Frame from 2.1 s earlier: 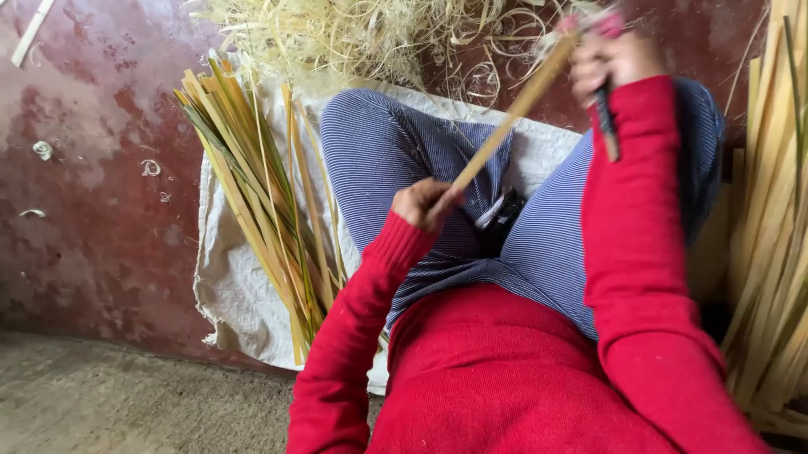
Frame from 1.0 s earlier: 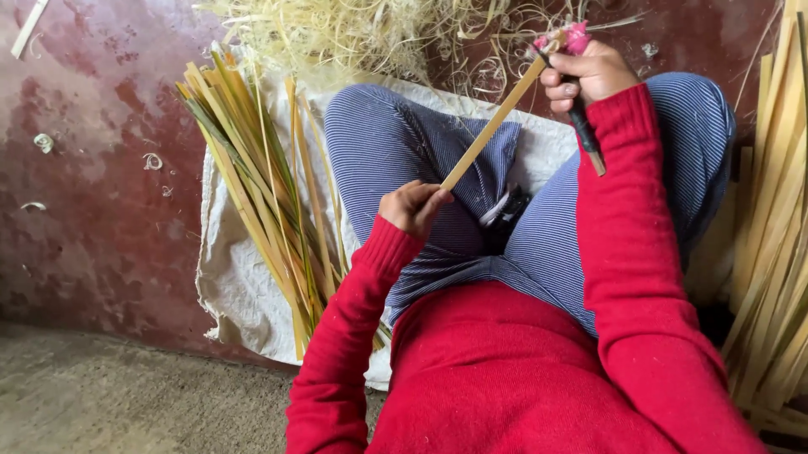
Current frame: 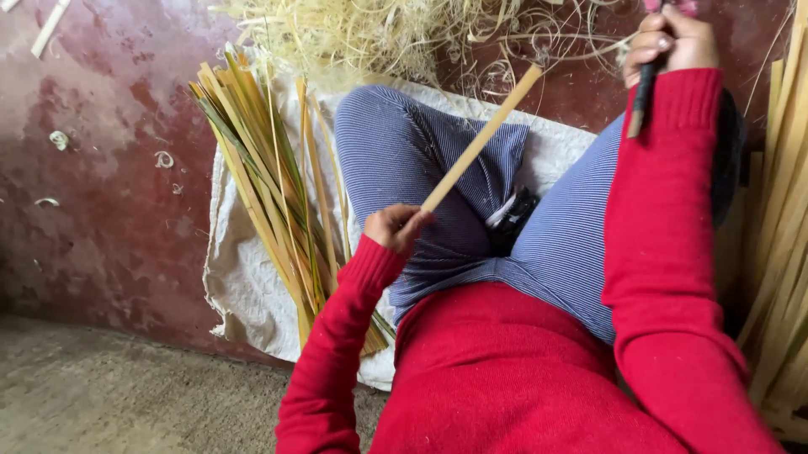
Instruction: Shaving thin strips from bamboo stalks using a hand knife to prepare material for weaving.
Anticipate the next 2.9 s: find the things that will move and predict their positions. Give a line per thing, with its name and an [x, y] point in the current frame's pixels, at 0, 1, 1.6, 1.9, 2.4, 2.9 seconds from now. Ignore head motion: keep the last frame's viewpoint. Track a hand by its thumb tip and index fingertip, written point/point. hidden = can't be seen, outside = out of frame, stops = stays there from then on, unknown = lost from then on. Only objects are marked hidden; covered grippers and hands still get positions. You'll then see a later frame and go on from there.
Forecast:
black-handled knife: [645, 86] [536, 141] [607, 89] [534, 154] [607, 109] [573, 134]
pale yellow bamboo strip: [448, 180] [467, 131] [408, 182] [446, 117] [449, 185] [328, 109]
left hand: [426, 215]/[431, 222] [461, 146]/[466, 162] [401, 198]/[403, 212] [437, 138]/[441, 156] [433, 198]/[431, 210] [371, 92]/[373, 95]
right hand: outside/[660, 12] [496, 97]/[484, 83] outside [500, 98]/[495, 96] [600, 42]/[606, 51] [559, 58]/[561, 71]

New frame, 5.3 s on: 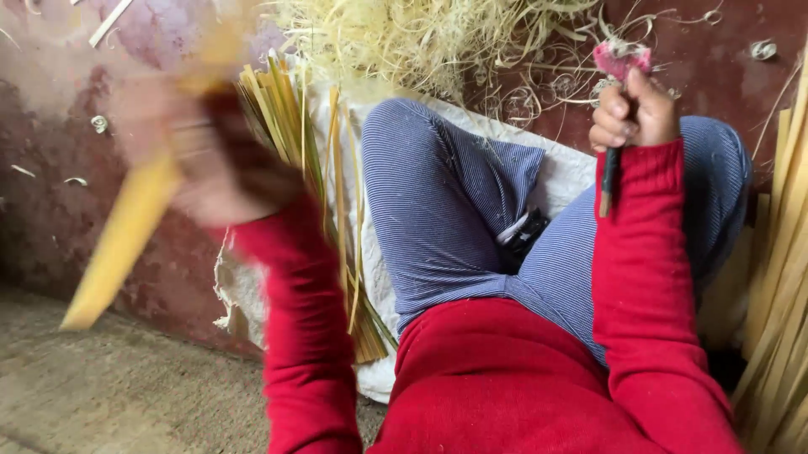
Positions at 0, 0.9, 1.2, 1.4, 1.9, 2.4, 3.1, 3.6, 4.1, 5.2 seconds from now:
black-handled knife: [612, 161] [595, 152] [591, 150] [591, 149] [589, 150] [597, 134] [599, 160] [560, 175] [590, 166] [554, 177]
pale yellow bamboo strip: [164, 170] [543, 131] [537, 144] [533, 146] [542, 141] [538, 120] [517, 137] [518, 123] [531, 130] [516, 123]
left hand: [225, 123]/[184, 107] [525, 146]/[521, 146] [486, 104]/[490, 108] [514, 130]/[500, 112] [500, 84]/[513, 101] [534, 136]/[539, 129] [528, 141]/[547, 124] [520, 133]/[522, 134] [524, 141]/[530, 143] [508, 137]/[503, 159]
right hand: [634, 68]/[601, 56] [581, 83]/[585, 96] [564, 92]/[573, 101] [566, 89]/[573, 100] [567, 97]/[569, 100] [616, 64]/[586, 70] [585, 99]/[586, 117] [525, 128]/[516, 127] [558, 109]/[550, 101] [520, 130]/[511, 121]

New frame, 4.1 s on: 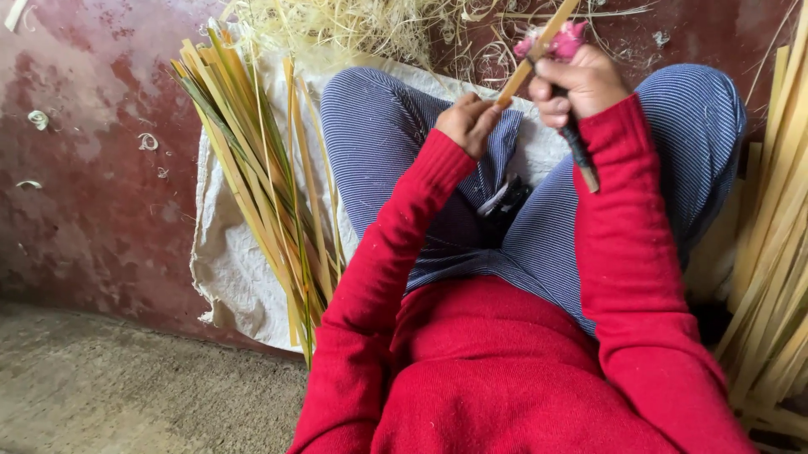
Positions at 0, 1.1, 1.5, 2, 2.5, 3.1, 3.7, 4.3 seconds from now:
black-handled knife: [571, 132] [532, 147] [547, 137] [690, 79] [645, 151] [675, 210] [690, 188] [707, 277]
pale yellow bamboo strip: [508, 93] [489, 88] [487, 108] [414, 170] [267, 158] hidden hidden hidden
heap of curly bamboo shavings: [353, 25] [353, 25] [353, 25] [353, 25] [353, 25] [353, 25] outside outside
left hand: [500, 107]/[508, 107] [481, 105]/[478, 129] [478, 128]/[476, 156] [364, 233]/[366, 253] [322, 211]/[281, 190] [556, 68]/[560, 62] outside [435, 215]/[460, 176]
right hand: [534, 70]/[524, 61] [493, 96]/[482, 87] [506, 89]/[504, 88] outside/[690, 19] [713, 6]/[634, 76] [789, 97]/[681, 131] [778, 112]/[691, 155] [755, 216]/[729, 216]

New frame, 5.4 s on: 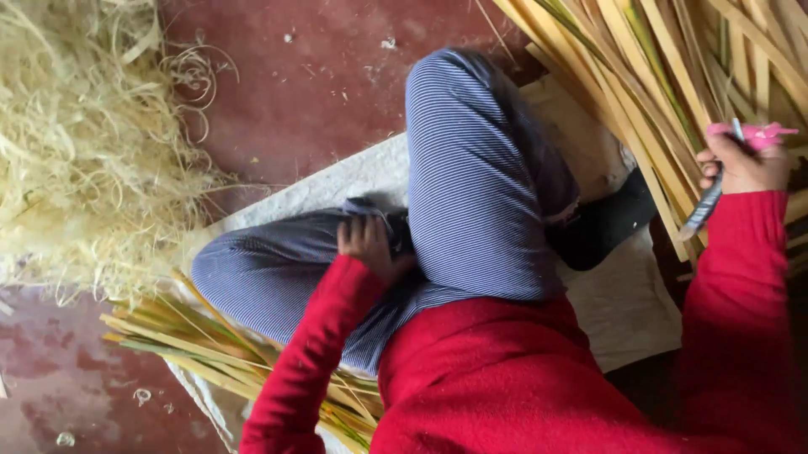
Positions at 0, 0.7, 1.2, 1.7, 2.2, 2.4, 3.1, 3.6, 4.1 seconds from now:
black-handled knife: [711, 195] [729, 134] [704, 119] hidden hidden hidden hidden [734, 109] [746, 110]
left hand: [401, 248]/[378, 226] [236, 243]/[216, 240] [228, 235]/[219, 243] stops
right hand: [705, 134]/[714, 137] [699, 141]/[704, 130] [671, 122]/[680, 116] [639, 145]/[656, 146] [621, 157]/[664, 138] [623, 149]/[655, 129] [639, 139]/[669, 123] [712, 116]/[714, 109] [713, 114]/[724, 106]

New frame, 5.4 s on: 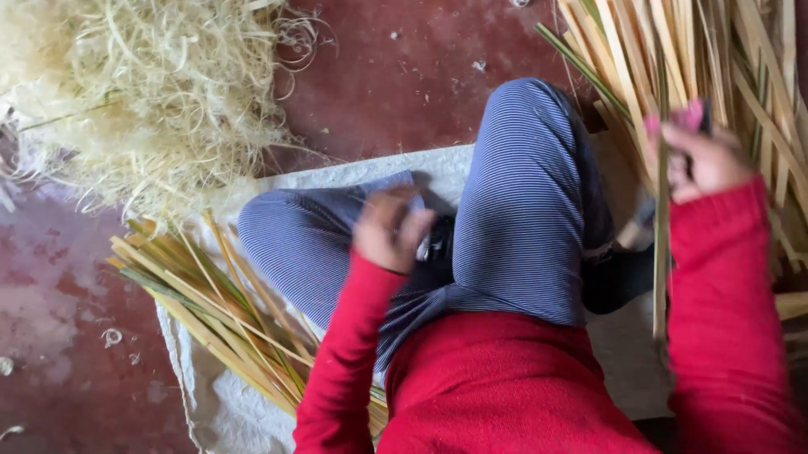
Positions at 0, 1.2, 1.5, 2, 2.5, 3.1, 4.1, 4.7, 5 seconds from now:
black-handled knife: [663, 195] [491, 121] [602, 117] [675, 159] [408, 175] [424, 195] [456, 155] [433, 214] [439, 207]
green-tinged bamboo strip: [662, 189] [441, 133] [513, 164] [563, 182] [382, 151] [366, 158] [400, 175] [385, 179] [392, 178]
left hand: [414, 210]/[407, 191] [341, 255]/[337, 252] [387, 263]/[380, 266] [395, 267]/[392, 267] [378, 193]/[374, 182] [366, 180]/[370, 173] [406, 186]/[406, 199] [388, 196]/[395, 196] [398, 186]/[406, 200]
right hand: [664, 133]/[659, 124] [498, 50]/[494, 54] [646, 47]/[639, 42] [739, 93]/[728, 89] [382, 106]/[375, 110] [385, 157]/[394, 163] [412, 126]/[406, 126] [379, 196]/[383, 191] [386, 189]/[393, 186]

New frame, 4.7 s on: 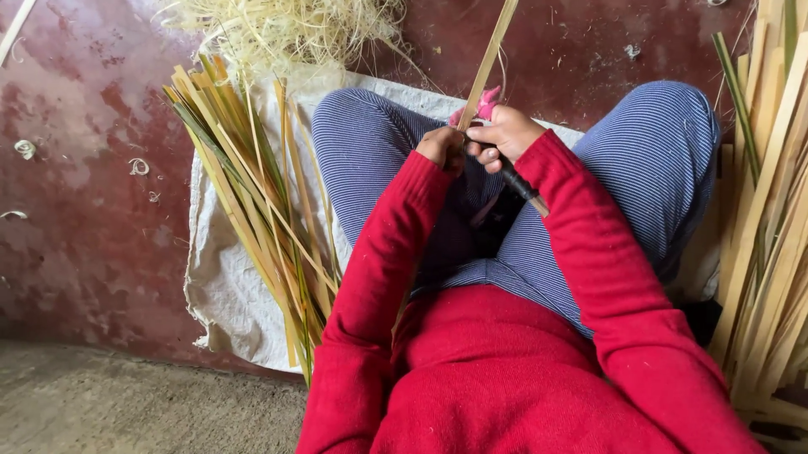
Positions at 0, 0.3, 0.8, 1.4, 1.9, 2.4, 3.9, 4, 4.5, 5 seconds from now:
black-handled knife: [510, 174] [520, 169] [530, 151] [547, 134] [581, 105] [539, 149] [574, 101] [577, 122] [544, 141] [562, 136]
green-tinged bamboo strip: [466, 120] [477, 120] [478, 128] [458, 181] [430, 169] [492, 97] [454, 135] [471, 111] [492, 114] [458, 176]
left hand: [461, 139]/[467, 141] [479, 132]/[479, 150] [482, 134]/[483, 162] [457, 188]/[461, 218] [432, 172]/[440, 180] [491, 99]/[488, 118] [457, 142]/[458, 156] [470, 116]/[471, 128] [484, 123]/[482, 130] [450, 192]/[448, 198]
right hand: [464, 132]/[471, 128] [474, 127]/[483, 128] [492, 109]/[489, 106] [502, 99]/[494, 101] [571, 38]/[555, 44] [500, 99]/[506, 107] [563, 59]/[552, 43] [554, 68]/[548, 57] [497, 99]/[500, 100] [530, 90]/[525, 87]

